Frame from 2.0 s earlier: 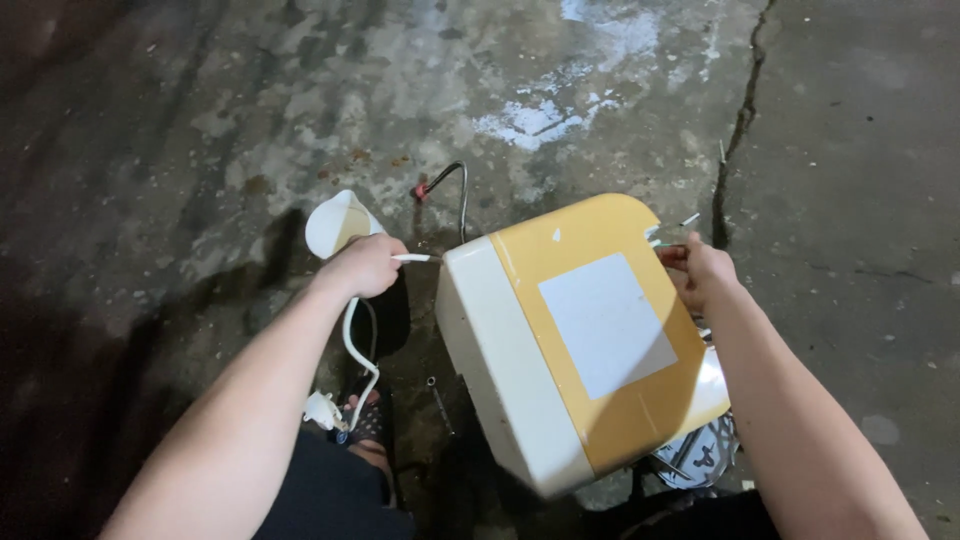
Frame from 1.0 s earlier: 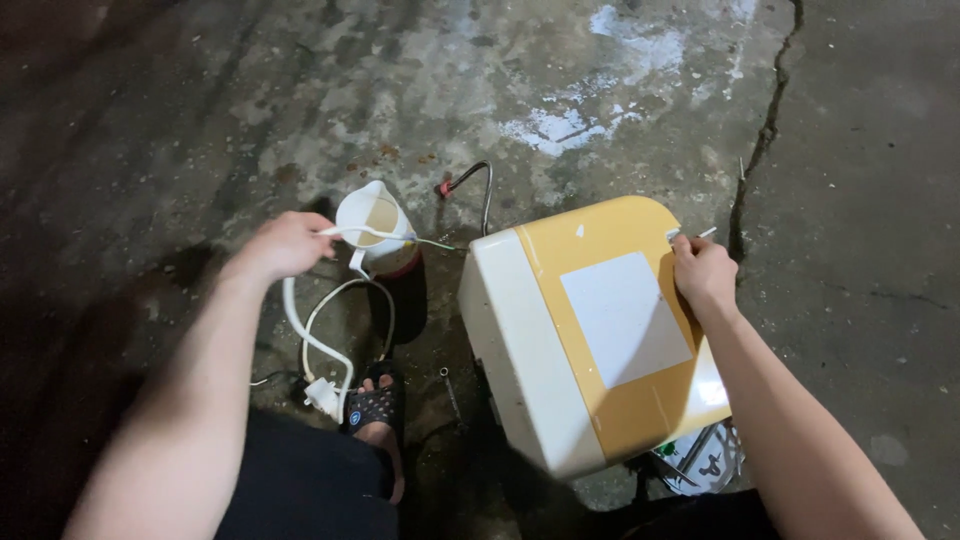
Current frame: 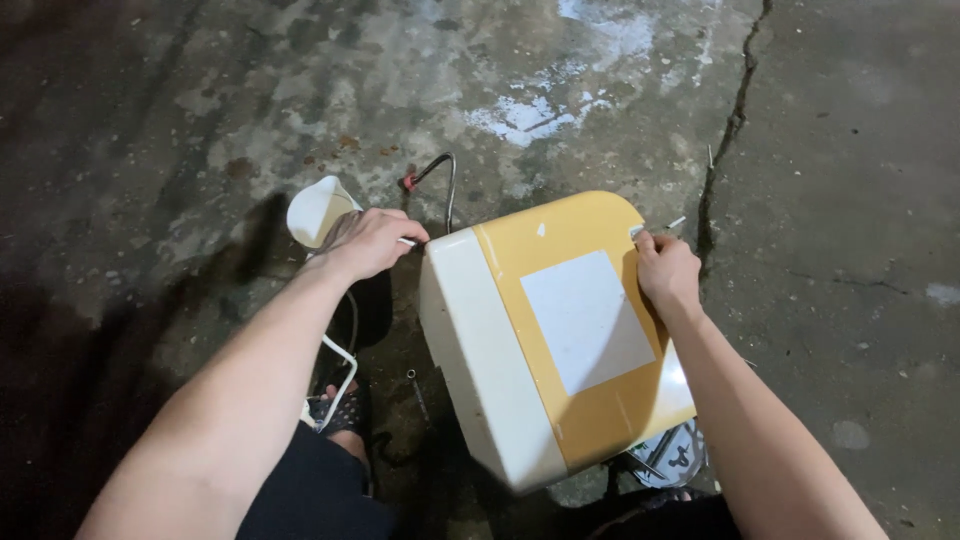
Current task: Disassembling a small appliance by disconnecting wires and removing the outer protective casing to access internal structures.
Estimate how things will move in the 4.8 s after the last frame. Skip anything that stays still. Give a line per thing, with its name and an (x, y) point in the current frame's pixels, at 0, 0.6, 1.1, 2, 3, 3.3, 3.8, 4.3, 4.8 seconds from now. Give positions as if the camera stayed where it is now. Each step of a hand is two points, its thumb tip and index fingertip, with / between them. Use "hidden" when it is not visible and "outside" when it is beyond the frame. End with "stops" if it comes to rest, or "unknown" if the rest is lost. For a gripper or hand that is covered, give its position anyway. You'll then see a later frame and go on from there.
white power cord with plug and green wire: (339, 349) (341, 347) (341, 349) (339, 340) (339, 340) (330, 336) (330, 341) (343, 340) (351, 333)
left hand: (405, 248)/(421, 243) (404, 262)/(419, 247) (401, 260)/(411, 254) (386, 260)/(389, 248) (393, 264)/(392, 247) (397, 252)/(400, 244) (399, 257)/(402, 263) (403, 251)/(401, 261) (406, 268)/(406, 263)

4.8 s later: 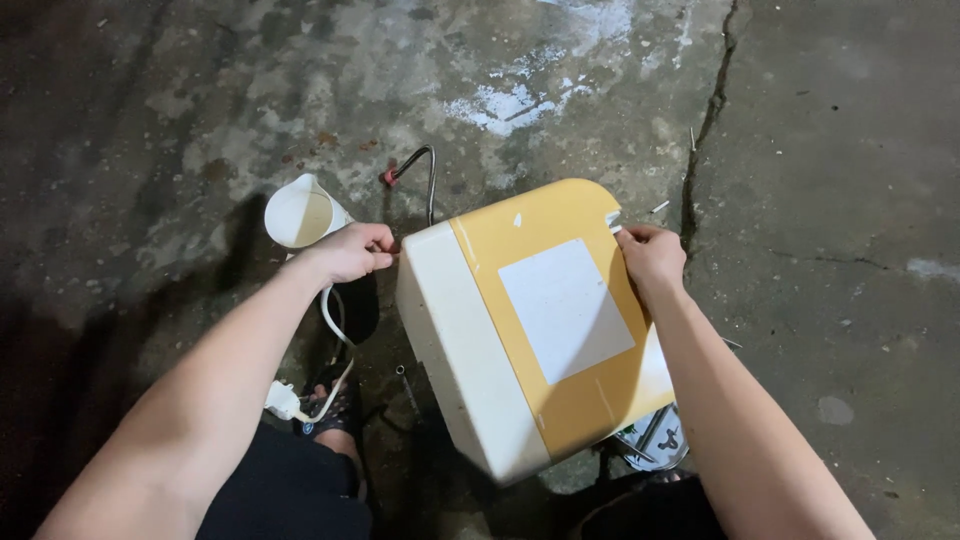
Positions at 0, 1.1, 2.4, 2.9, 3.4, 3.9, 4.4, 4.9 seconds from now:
yellow and white water heater: (534, 327) (527, 317) (528, 325) (534, 318) (534, 317) (526, 307) (522, 334) (537, 338)
white power cord with plug and green wire: (336, 328) (350, 347) stops
right hand: (621, 235)/(620, 237) (631, 259)/(633, 272) (646, 330)/(648, 344) (643, 319)/(648, 334) (647, 320)/(644, 332) (652, 327)/(653, 328) (637, 331)/(637, 336) (645, 321)/(643, 333)

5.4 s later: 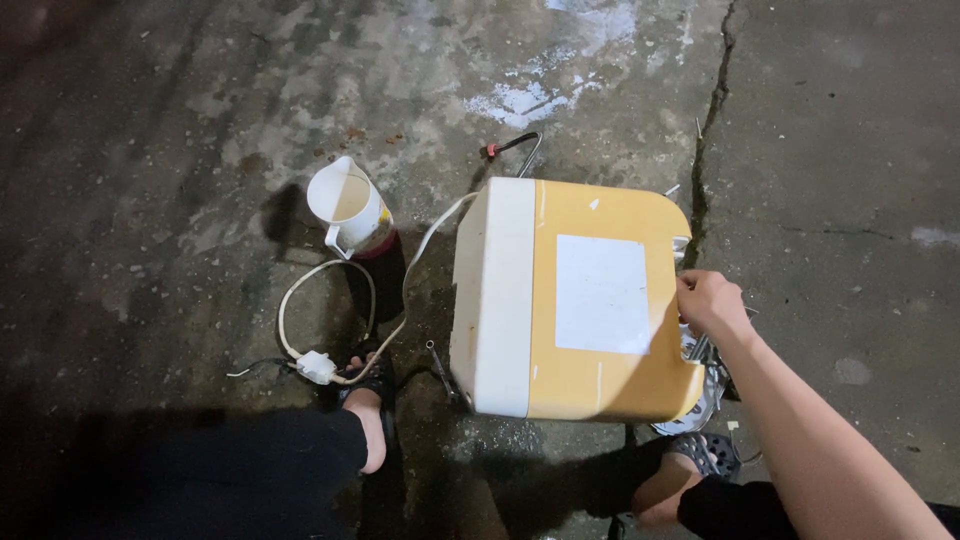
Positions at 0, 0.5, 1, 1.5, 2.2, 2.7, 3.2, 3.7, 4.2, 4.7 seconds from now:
yellow and white water heater: (574, 299) (573, 299) (573, 302) (568, 308) (569, 316) (567, 319) (570, 324) (569, 320) (556, 318) (563, 292)
white power cord with plug and green wire: (405, 310) (405, 310) (405, 310) (405, 310) (333, 257) (313, 271) (320, 267) (312, 270) (319, 261) (334, 275)
left hand: (410, 410)/(410, 416) (432, 442)/(437, 447) unknown
right hand: (676, 285)/(673, 300) (686, 263)/(678, 281) (679, 268)/(672, 275) (670, 273)/(668, 280) (681, 278)/(670, 286) (676, 268)/(679, 279) (685, 270)/(676, 278) (682, 266)/(678, 279) (689, 284)/(672, 293) (680, 299)/(670, 290)

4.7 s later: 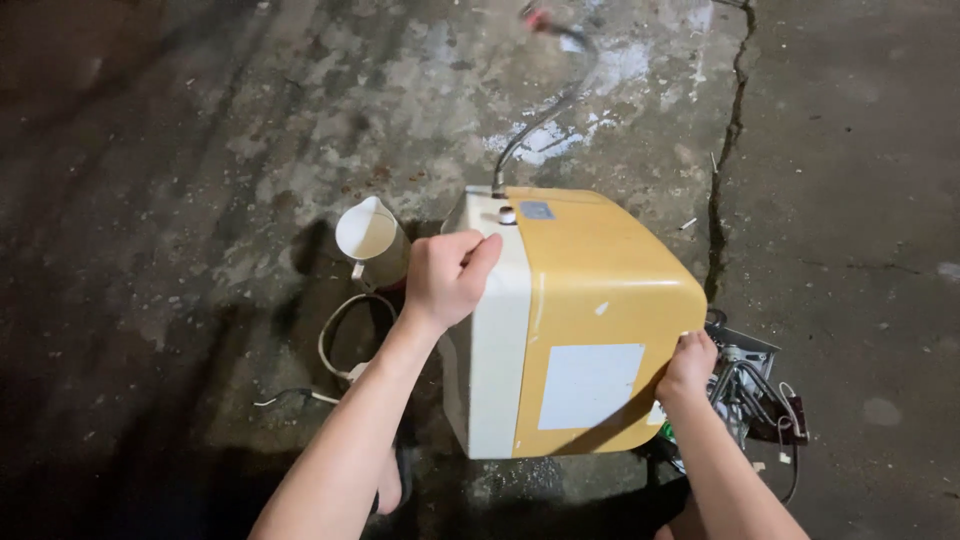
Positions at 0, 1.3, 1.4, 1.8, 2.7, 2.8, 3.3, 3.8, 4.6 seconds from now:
yellow and white water heater: (570, 322) (613, 322) (610, 326) (602, 335) (596, 343) (594, 341) (580, 348) (562, 336) (527, 359)
white power cord with plug and green wire: (342, 307) (349, 309) (460, 307) (434, 381) (332, 333) (329, 330) (347, 320) (438, 366) (331, 334)
left hand: (502, 239)/(461, 282) (530, 186)/(533, 227) (511, 207)/(506, 228) (531, 291)/(532, 281) (551, 269)/(547, 274) (553, 268)/(548, 268) (535, 278)/(534, 282) (453, 279)/(460, 267) (243, 142)/(234, 100)
right hand: (691, 330)/(681, 321) (618, 225)/(617, 218) (631, 224)/(628, 217) (663, 241)/(654, 224) (641, 252)/(638, 251) (634, 252)/(635, 256) (585, 243)/(589, 258) (503, 243)/(516, 258) (474, 287)/(499, 303)

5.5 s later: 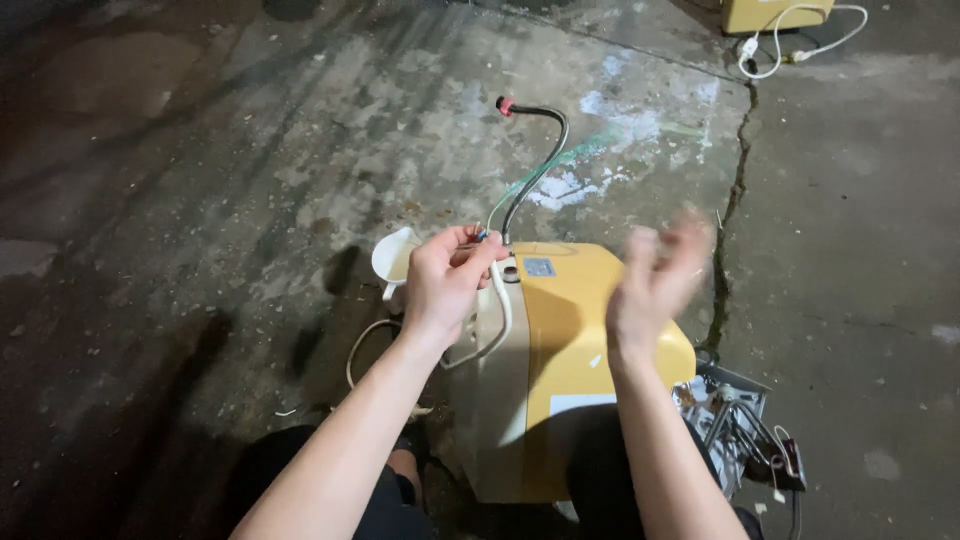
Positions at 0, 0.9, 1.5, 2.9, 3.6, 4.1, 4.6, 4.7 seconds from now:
white power cord with plug and green wire: (489, 345) (498, 327) (506, 326) (495, 361) (499, 358) stops
left hand: (500, 239)/(493, 238) (533, 230)/(528, 224) (492, 201)/(489, 196) (517, 206)/(514, 204) (520, 206)/(516, 213) (524, 228)/(529, 206) (521, 224)/(522, 215) (519, 219)/(519, 217)
right hand: (633, 233)/(665, 225) (526, 251)/(541, 218) (518, 245)/(517, 221) (529, 240)/(512, 245) (530, 231)/(515, 232) (546, 205)/(532, 219) (531, 213)/(516, 230) (530, 216)/(514, 232)

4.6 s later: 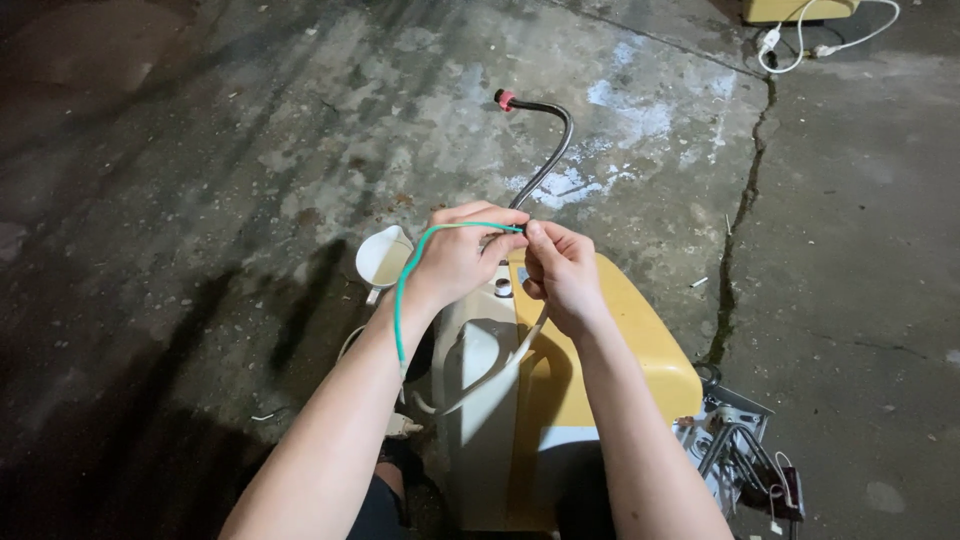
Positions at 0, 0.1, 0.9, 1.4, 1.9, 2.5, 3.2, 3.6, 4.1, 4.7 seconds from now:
white power cord with plug and green wire: (492, 376) (492, 377) (487, 382) (484, 386) (485, 388) (484, 394) (492, 396) (493, 394) (495, 393) (502, 398)
left hand: (520, 236)/(522, 226) (518, 230)/(518, 228) (510, 210)/(504, 217) (515, 250)/(515, 213) (509, 227)/(509, 221) (520, 242)/(520, 226) (515, 235)/(506, 238) (513, 236)/(504, 241) (521, 242)/(504, 244) (513, 253)/(519, 246)
right hand: (532, 222)/(514, 239) (530, 225)/(512, 242) (522, 232)/(521, 226) (534, 234)/(516, 238) (519, 242)/(499, 247) (527, 245)/(511, 265) (525, 247)/(512, 277) (524, 251)/(514, 276) (528, 254)/(512, 265) (528, 250)/(521, 285)

